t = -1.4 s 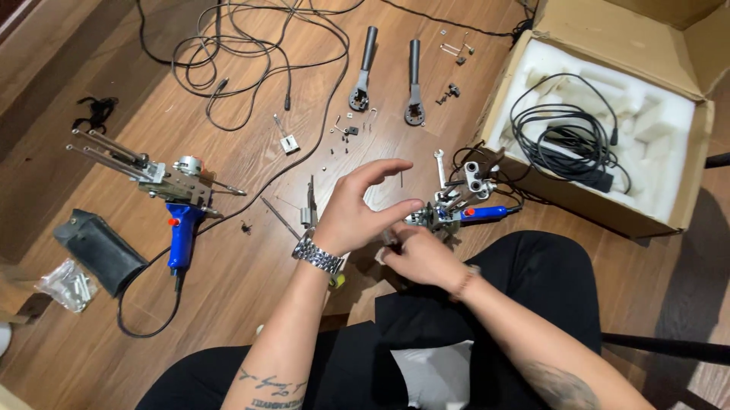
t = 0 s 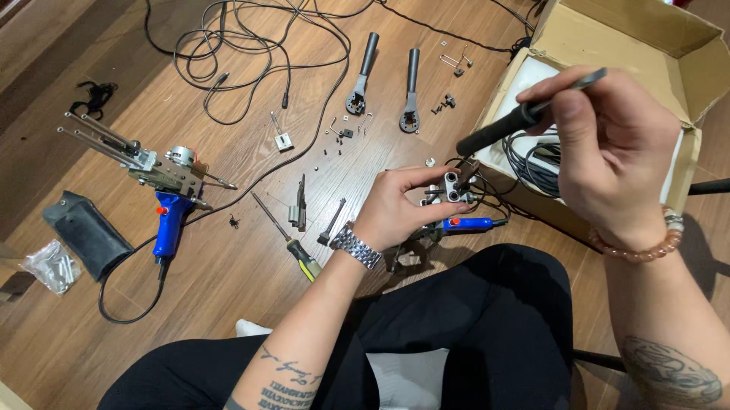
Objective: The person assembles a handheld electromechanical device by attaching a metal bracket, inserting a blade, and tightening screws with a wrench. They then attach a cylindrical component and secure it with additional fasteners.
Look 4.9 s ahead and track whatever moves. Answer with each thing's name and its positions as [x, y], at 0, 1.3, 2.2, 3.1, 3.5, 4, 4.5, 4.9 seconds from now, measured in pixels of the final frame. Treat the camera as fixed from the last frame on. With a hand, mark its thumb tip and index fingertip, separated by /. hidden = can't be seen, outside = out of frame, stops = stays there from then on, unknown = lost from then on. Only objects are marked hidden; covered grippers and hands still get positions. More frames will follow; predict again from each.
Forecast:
black-handled hex driver: [513, 120] [480, 154] [529, 211] [492, 204] stops
left hand: [461, 210]/[454, 170] [457, 213]/[448, 174] [449, 220]/[441, 184] [455, 215]/[449, 177] [447, 220]/[443, 182] [448, 220]/[444, 182] [449, 219]/[447, 180] [451, 217]/[449, 177]
right hand: [566, 88]/[537, 97] [501, 134]/[485, 139] [554, 178]/[540, 185] [456, 212]/[455, 186] [458, 221]/[458, 187] [452, 217]/[453, 186] stops

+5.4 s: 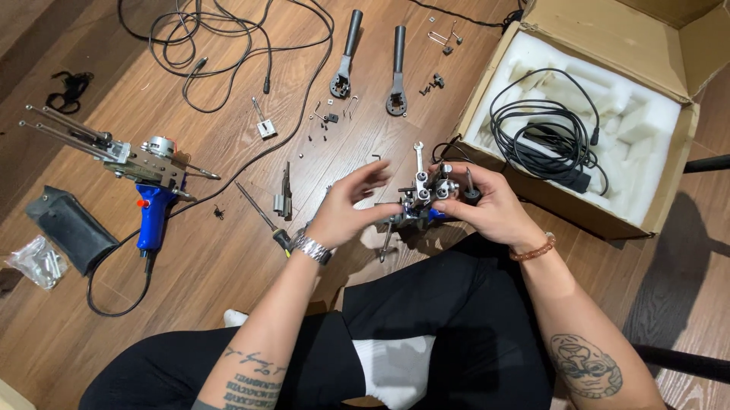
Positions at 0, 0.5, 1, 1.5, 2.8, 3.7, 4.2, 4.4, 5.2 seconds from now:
black-handled hex driver: [471, 190] [470, 189] [463, 189] [460, 187] [446, 176] [445, 177] [445, 176] [445, 176] [497, 187]
left hand: [402, 213]/[388, 161] [394, 254]/[394, 253] [385, 210]/[401, 193] [399, 201]/[401, 186] [402, 205]/[400, 175] [406, 202]/[407, 184] [407, 203]/[405, 189] [396, 204]/[396, 189] [395, 219]/[390, 191]
right hand: [434, 207]/[434, 176] [432, 212]/[436, 170] [425, 209]/[425, 169] [420, 212]/[421, 171] [425, 212]/[421, 177] [422, 214]/[418, 179] [424, 212]/[419, 177] [424, 212]/[418, 177] [453, 215]/[453, 171]

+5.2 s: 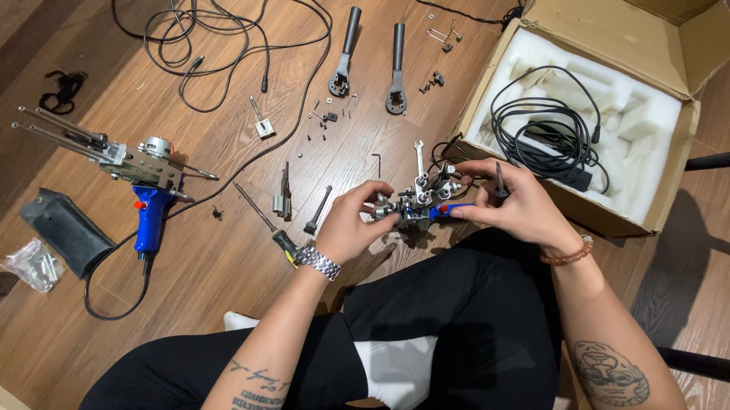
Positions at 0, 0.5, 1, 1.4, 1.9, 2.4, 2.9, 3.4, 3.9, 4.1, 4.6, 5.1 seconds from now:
blue-handled tufting gun: [422, 204] [420, 206] [418, 204] [421, 202] [421, 204] [409, 199] [372, 213] [368, 217] [372, 224] [365, 221] [365, 223] [415, 188]
black-handled hex driver: [501, 186] [496, 179] [460, 181] [456, 189] [448, 199] [440, 209] [429, 194] [394, 187] [395, 201] stops
left hand: [396, 218]/[391, 191] [391, 239]/[377, 196] [413, 234]/[401, 186] [424, 230]/[415, 187] [410, 231]/[410, 195] [408, 250]/[393, 219] [381, 273]/[367, 241] [365, 275]/[349, 254] [375, 283]/[353, 258] [378, 273]/[367, 245] [391, 266]/[380, 245] [353, 226]/[359, 204]
right hand: [455, 214]/[455, 170] [471, 187]/[470, 166] [457, 184]/[446, 172] [453, 197]/[452, 192] [443, 223]/[443, 204] [434, 236]/[428, 221] [415, 212]/[410, 203] [395, 200]/[396, 188] [418, 258]/[391, 216] [414, 282]/[389, 229] [414, 252]/[399, 225] [436, 233]/[440, 215]

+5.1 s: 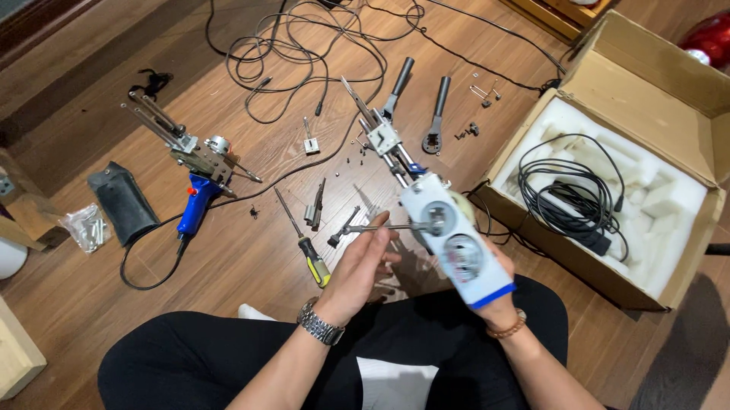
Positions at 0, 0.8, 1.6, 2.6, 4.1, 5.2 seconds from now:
blue-handled tufting gun: [439, 216] [494, 211] [456, 195] [457, 196] [445, 193] [457, 193]
left hand: [384, 232]/[388, 219] [381, 233]/[358, 187] [371, 190]/[363, 181] [356, 196]/[353, 196] [452, 216]/[431, 203] [456, 208]/[452, 212]
right hand: [452, 261]/[458, 245] [509, 264]/[496, 261] [494, 249]/[485, 261] [492, 255]/[462, 225] [475, 248]/[467, 261] [485, 254]/[476, 266]

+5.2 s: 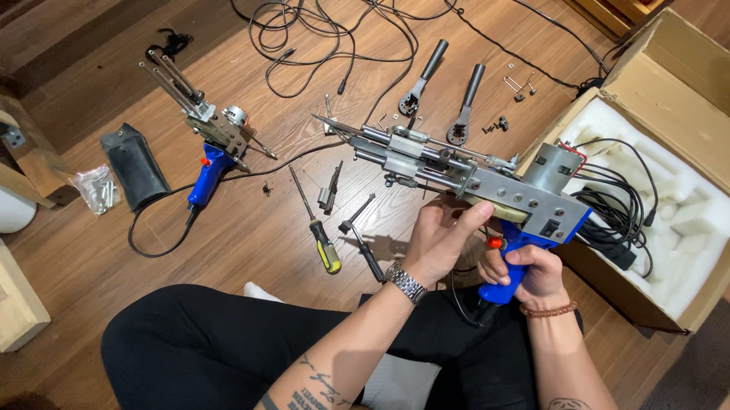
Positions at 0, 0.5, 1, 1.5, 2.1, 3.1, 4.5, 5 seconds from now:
blue-handled tufting gun: [490, 191] [493, 191] [494, 192] [488, 194] [482, 196] [432, 247] stops
left hand: [489, 208]/[481, 211] [484, 203]/[469, 237] [526, 221]/[482, 196] [498, 217]/[475, 202] [486, 213]/[472, 206] [449, 252]/[442, 227] [445, 256]/[439, 235] [445, 257]/[436, 238]
right hand: [514, 259]/[501, 271] [518, 263]/[507, 273] [514, 263]/[505, 275] [509, 262]/[499, 274] [505, 266]/[493, 277] [436, 199]/[435, 169] [441, 200]/[444, 194] [433, 202]/[453, 200]

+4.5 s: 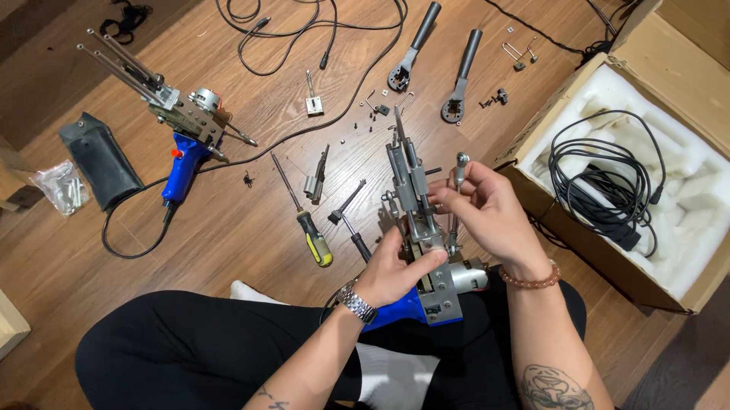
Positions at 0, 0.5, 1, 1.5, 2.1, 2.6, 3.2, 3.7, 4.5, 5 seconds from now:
right hand: [437, 193]/[441, 186] [428, 196]/[451, 193] [421, 191]/[447, 193] [418, 188]/[445, 191] [423, 193]/[430, 183] [436, 175]/[422, 173] [408, 198]/[410, 181] [408, 193]/[410, 178] [434, 181]/[426, 176] [431, 184]/[424, 178]

